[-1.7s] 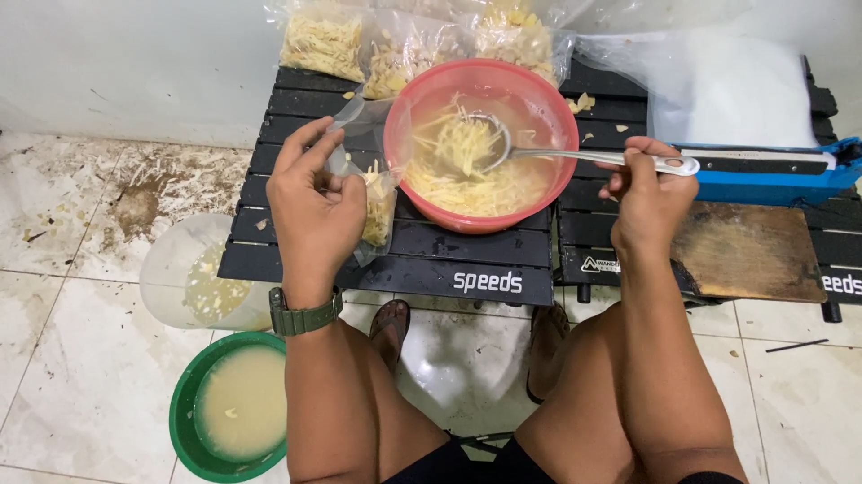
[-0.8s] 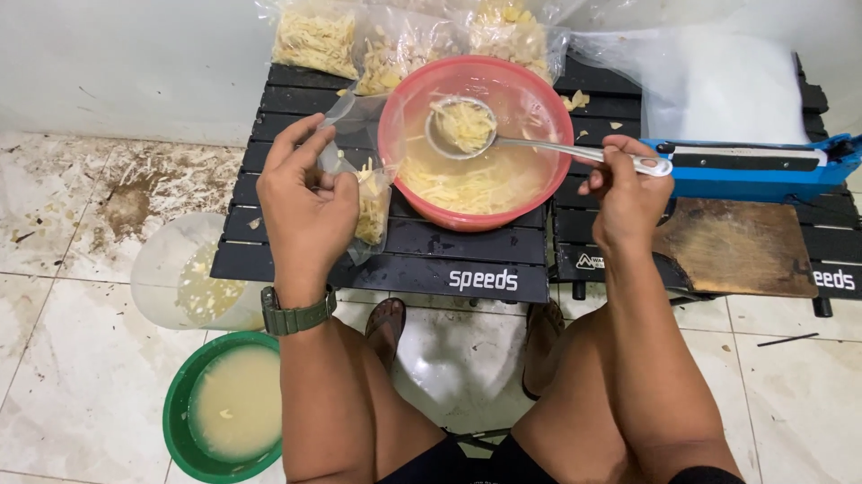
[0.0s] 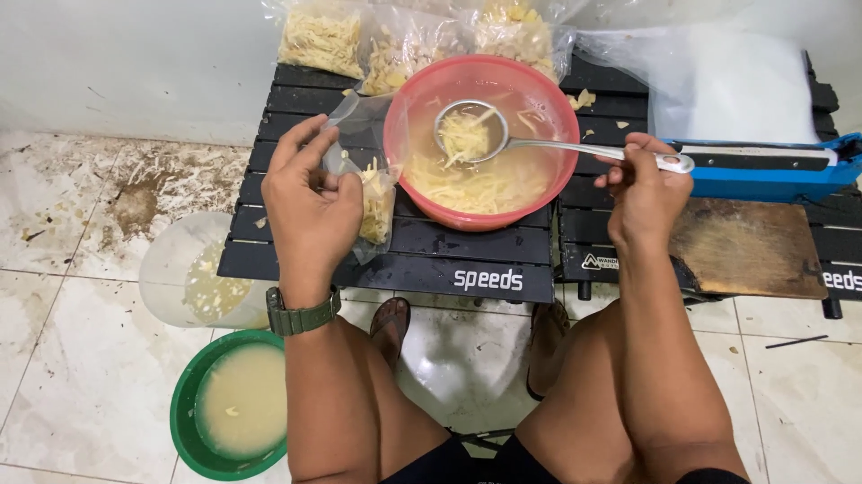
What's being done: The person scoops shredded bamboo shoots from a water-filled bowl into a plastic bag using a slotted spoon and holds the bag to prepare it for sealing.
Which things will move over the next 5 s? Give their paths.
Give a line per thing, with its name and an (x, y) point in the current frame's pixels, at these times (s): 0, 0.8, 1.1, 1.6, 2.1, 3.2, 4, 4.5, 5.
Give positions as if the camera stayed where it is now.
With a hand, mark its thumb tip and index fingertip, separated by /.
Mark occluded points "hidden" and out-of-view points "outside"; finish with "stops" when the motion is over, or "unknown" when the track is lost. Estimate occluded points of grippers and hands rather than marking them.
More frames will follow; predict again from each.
metal strainer spoon: (519, 142) (535, 117) (537, 118) (538, 119) (530, 111) (530, 126) (534, 127) (536, 118) (527, 123)
right hand: (631, 149)/(633, 140) (658, 149)/(661, 136) (660, 149)/(664, 135) (659, 146)/(664, 136) (646, 150)/(643, 138) (650, 150)/(652, 139) (660, 150)/(665, 141) (658, 152)/(666, 140) (649, 150)/(648, 139)

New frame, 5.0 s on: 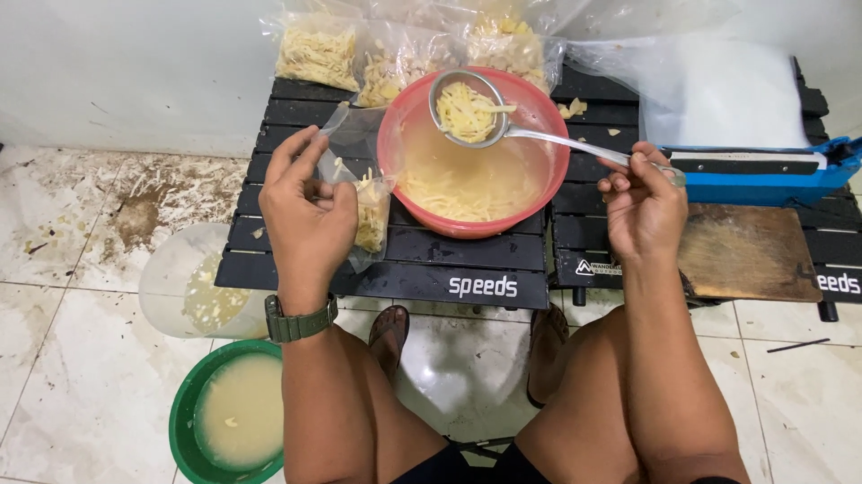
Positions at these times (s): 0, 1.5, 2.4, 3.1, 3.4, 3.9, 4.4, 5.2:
metal strainer spoon: (517, 132) (522, 134) (525, 132) (528, 129) (526, 132) (532, 126) (531, 119) (525, 133)
right hand: (637, 156)/(636, 146) (640, 159)/(644, 150) (640, 157)/(644, 148) (645, 155)/(649, 148) (645, 155)/(647, 148) (647, 153)/(651, 147) (650, 153)/(659, 144) (640, 157)/(645, 148)

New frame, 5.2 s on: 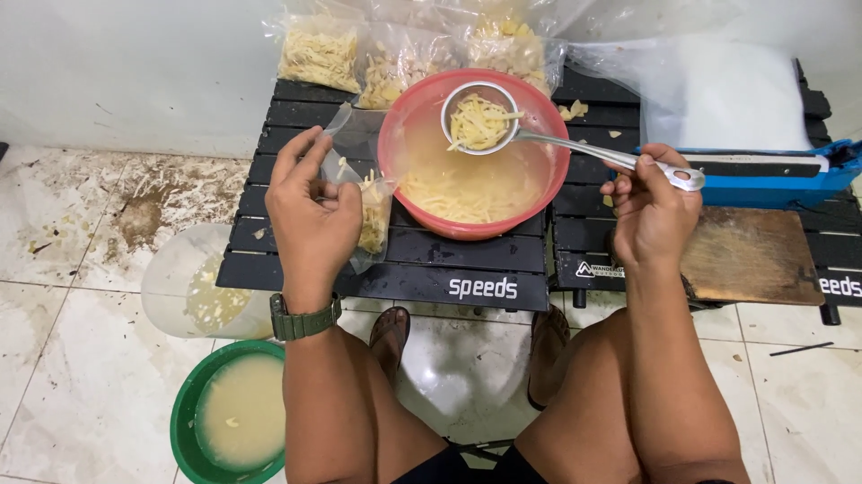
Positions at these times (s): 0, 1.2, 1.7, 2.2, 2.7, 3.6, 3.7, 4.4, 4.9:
metal strainer spoon: (525, 134) (523, 131) (522, 132) (506, 119) (512, 127) (506, 134) (506, 131) (511, 131) (461, 121)
left hand: (340, 184)/(336, 137) (341, 192)/(328, 139) (340, 191)/(326, 138) (340, 184)/(335, 137) (336, 193)/(320, 138) stops
right hand: (640, 158)/(645, 150) (649, 157)/(652, 148) (648, 156)/(651, 146) (639, 159)/(643, 149) (628, 162)/(629, 154) (609, 165)/(611, 157) (608, 165)/(610, 156) (616, 162)/(619, 153) (606, 171)/(609, 159)

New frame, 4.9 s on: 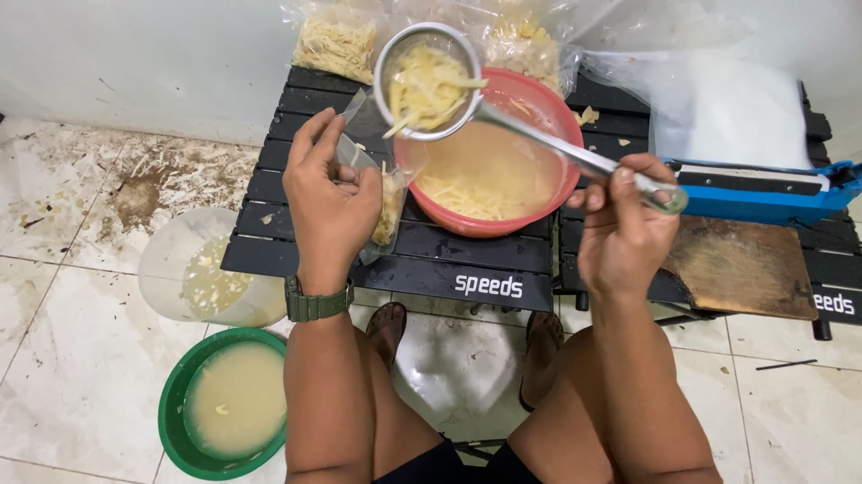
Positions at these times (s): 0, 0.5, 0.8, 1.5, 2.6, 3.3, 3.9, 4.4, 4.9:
metal strainer spoon: (489, 114) (423, 150) (413, 157) (459, 124) (626, 184) stops
clear plastic bag of bamboo shoots: (382, 181) (382, 190) (382, 188) (373, 183) (372, 192) (400, 224) (442, 186) (480, 143) (502, 144)
left hand: (361, 174)/(340, 122) (360, 164)/(323, 114) (361, 165)/(323, 113) (353, 167)/(308, 115) (339, 142)/(352, 143) (379, 115)/(404, 124) (417, 100)/(444, 109) (453, 247)/(409, 195) (531, 197)/(498, 168)
right hand: (626, 173)/(629, 161) (543, 225)/(541, 222) (490, 240)/(478, 259) (580, 196)/(581, 186) (437, 243)/(458, 207) (430, 229)/(429, 215) (494, 159)/(486, 171) (609, 93)/(601, 101) (608, 144)/(612, 139)

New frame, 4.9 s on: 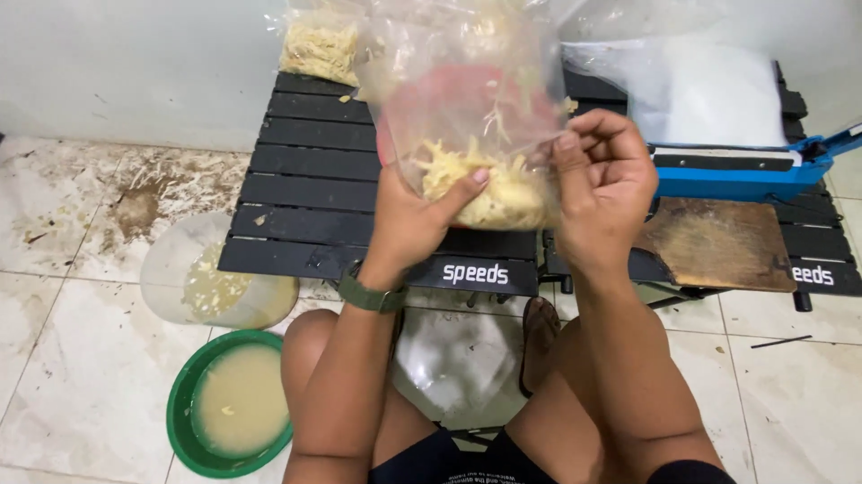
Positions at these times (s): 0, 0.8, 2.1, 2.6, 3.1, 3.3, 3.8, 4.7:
clear plastic bag of bamboo shoots: (467, 134) (463, 174) (518, 160) (484, 140) (505, 152) (512, 157) (511, 157) (482, 143)
left hand: (497, 183)/(468, 158) (432, 182)/(422, 120) (513, 253)/(486, 183) (485, 200)/(458, 180) (472, 223)/(465, 188) (472, 202)/(462, 191) (444, 181)/(447, 176) (424, 176)/(422, 164)
right hand: (562, 129)/(567, 124) (512, 222)/(507, 175) (607, 148)/(601, 150) (514, 202)/(517, 186) (511, 211)/(524, 170) (510, 216)/(520, 177) (540, 187)/(532, 192) (560, 168)/(562, 151)

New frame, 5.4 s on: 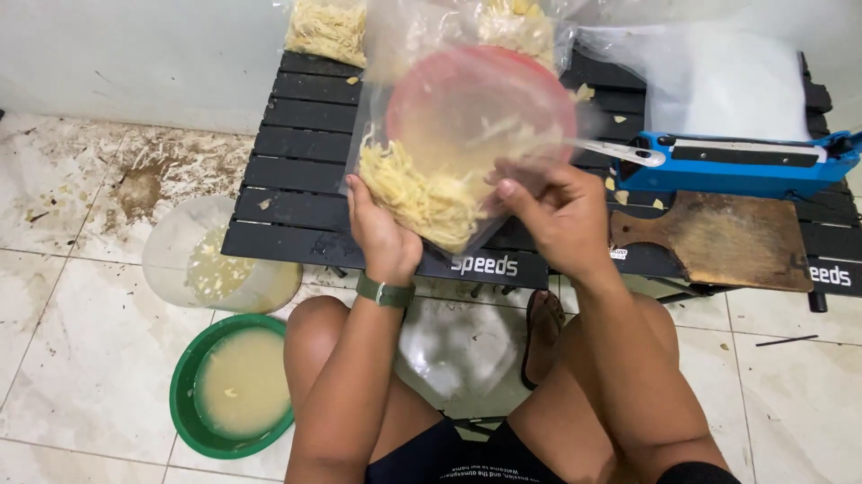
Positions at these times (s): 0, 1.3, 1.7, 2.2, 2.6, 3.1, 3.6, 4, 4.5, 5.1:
metal strainer spoon: (572, 142) (572, 142) (572, 142) (572, 142) (572, 142) (515, 124) (579, 90) (540, 114) (513, 120) (511, 121)
clear plastic bag of bamboo shoots: (451, 159) (416, 186) (416, 191) (414, 189) (415, 192) (421, 183) stops
left hand: (350, 176)/(358, 162) (380, 148)/(405, 155) (394, 164)/(407, 171) (365, 186)/(395, 179) (374, 178)/(407, 180) (383, 156)/(407, 164) (396, 155)/(412, 155) (393, 158)/(407, 162) stops
right hand: (492, 183)/(496, 167) (473, 172)/(469, 134) (439, 158)/(434, 153) (469, 133)/(454, 121) (605, 99)/(612, 101) (598, 143)/(598, 136) (604, 141)/(611, 138) (607, 130)/(602, 130) (589, 130)/(586, 128) (614, 127)/(610, 125)

